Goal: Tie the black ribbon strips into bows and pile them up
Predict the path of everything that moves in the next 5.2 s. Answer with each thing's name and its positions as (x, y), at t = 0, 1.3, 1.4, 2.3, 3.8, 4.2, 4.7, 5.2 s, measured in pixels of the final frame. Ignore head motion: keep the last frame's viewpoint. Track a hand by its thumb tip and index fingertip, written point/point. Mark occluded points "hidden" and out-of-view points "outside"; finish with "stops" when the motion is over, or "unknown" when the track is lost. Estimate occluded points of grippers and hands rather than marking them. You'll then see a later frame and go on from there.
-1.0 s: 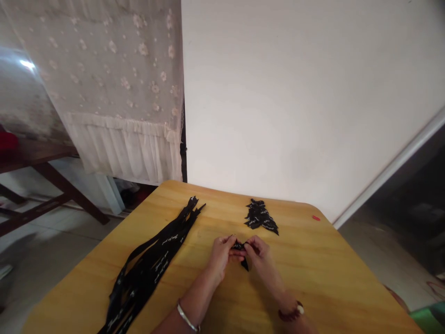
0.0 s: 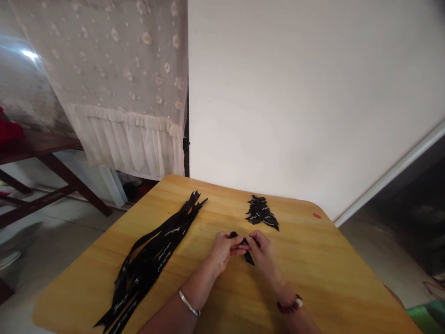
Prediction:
black ribbon bow: (243, 242) (243, 238) (243, 237) (242, 237) (250, 235) (242, 235) (247, 236) (249, 235)
left hand: (245, 237)/(243, 239) (244, 236)/(241, 235) (244, 237)/(241, 235) (242, 237)/(239, 237) (238, 229)/(235, 224) (244, 237)/(242, 238) (241, 232)/(239, 232) (234, 227)/(231, 224)
right hand: (248, 236)/(250, 243) (255, 230)/(249, 237) (248, 235)/(249, 243) (247, 236)/(247, 233) (251, 235)/(255, 242) (247, 234)/(249, 242) (248, 235)/(250, 239) (251, 234)/(252, 238)

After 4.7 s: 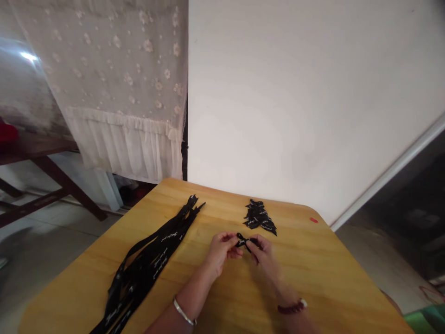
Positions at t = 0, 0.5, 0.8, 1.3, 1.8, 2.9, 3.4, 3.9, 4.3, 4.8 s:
black ribbon bow: (245, 241) (247, 240) (242, 241) (239, 241) (241, 242) (238, 240) (239, 243) stops
left hand: (239, 237)/(237, 237) (232, 232)/(229, 229) (244, 246)/(241, 240) (239, 241)/(237, 245) (243, 244)/(240, 242) (239, 240)/(236, 238) (241, 243)/(240, 243) (236, 233)/(236, 243) stops
right hand: (246, 240)/(248, 244) (249, 239)/(250, 243) (244, 240)/(245, 244) (246, 238)/(247, 245) (244, 240)/(247, 249) (241, 247)/(243, 242) (244, 241)/(245, 248) (243, 243)/(246, 251) stops

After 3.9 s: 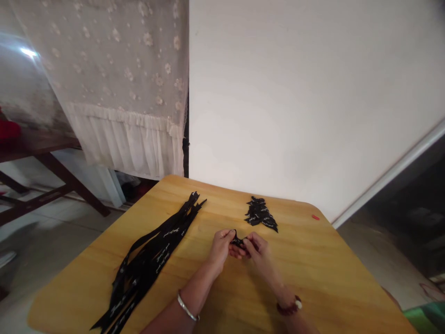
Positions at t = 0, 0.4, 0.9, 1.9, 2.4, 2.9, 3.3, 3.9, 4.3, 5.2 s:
black ribbon bow: (239, 242) (238, 242) (239, 241) (247, 237) (244, 235) (249, 235) (243, 237) (240, 236) (240, 235) (245, 241)
left hand: (237, 230)/(238, 239) (235, 229)/(236, 237) (236, 229)/(237, 237) (238, 233)/(240, 233) (241, 237)/(241, 232) (236, 233)/(235, 227) (247, 243)/(246, 240) (242, 237)/(239, 237) (242, 237)/(240, 237) (242, 234)/(239, 238)
right hand: (244, 239)/(247, 247) (244, 241)/(248, 250) (246, 241)/(249, 248) (252, 235)/(253, 240) (258, 234)/(251, 235) (252, 234)/(255, 240) (246, 237)/(246, 243) (244, 239)/(245, 247) (244, 239)/(245, 246) (246, 237)/(246, 243)

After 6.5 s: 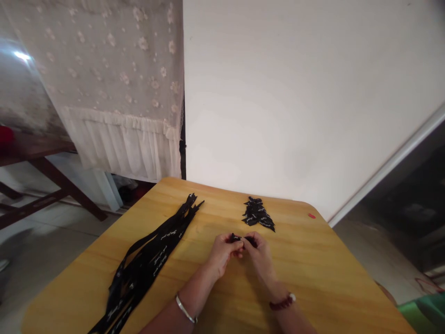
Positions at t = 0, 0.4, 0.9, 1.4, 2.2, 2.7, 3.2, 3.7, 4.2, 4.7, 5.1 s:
black ribbon bow: (242, 239) (238, 237) (234, 235) (234, 234) (237, 237) (236, 236) (239, 239) (238, 244) (236, 244) (236, 244) (241, 244)
left hand: (245, 244)/(243, 242) (239, 236)/(239, 238) (237, 234)/(236, 236) (237, 234)/(235, 236) (236, 234)/(236, 234) (237, 234)/(235, 233) (241, 239)/(242, 238) (235, 232)/(236, 239) (232, 231)/(232, 240) (232, 232)/(232, 240) (242, 240)/(243, 244)
right hand: (242, 238)/(245, 241) (248, 234)/(243, 239) (241, 238)/(241, 246) (241, 241)/(243, 248) (251, 233)/(250, 235) (246, 234)/(246, 242) (244, 236)/(248, 248) (239, 242)/(245, 248) (239, 245)/(245, 250) (240, 247)/(244, 250) (245, 236)/(248, 245)

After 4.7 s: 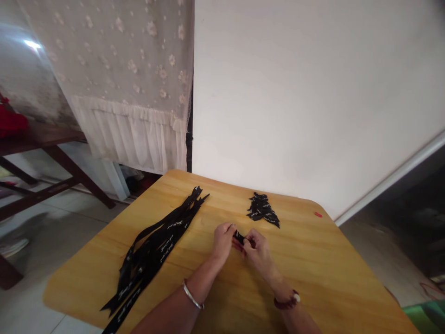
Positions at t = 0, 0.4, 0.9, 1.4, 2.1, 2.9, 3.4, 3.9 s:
black ribbon bow: (241, 238) (245, 238) (250, 251) (250, 251) (246, 235) (247, 233) (246, 233) (242, 229)
left hand: (237, 226)/(237, 234) (247, 234)/(248, 238) (254, 249)/(254, 251) (253, 250)/(254, 253) (246, 231)/(241, 234) (244, 233)/(244, 237) (249, 238)/(247, 237) (242, 229)/(240, 230)
right hand: (244, 240)/(249, 244) (250, 231)/(253, 239) (246, 239)/(247, 241) (246, 237)/(248, 244) (257, 226)/(246, 236) (249, 233)/(250, 240) (246, 234)/(247, 240) (251, 230)/(245, 236)

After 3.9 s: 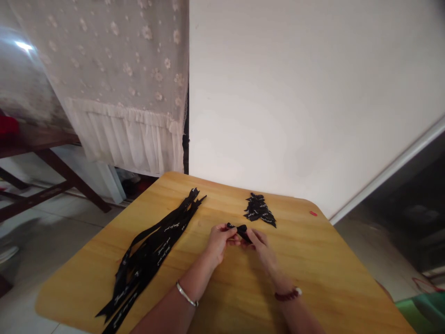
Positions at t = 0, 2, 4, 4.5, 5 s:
black ribbon bow: (238, 229) (242, 238) (245, 235) (241, 229) (244, 234)

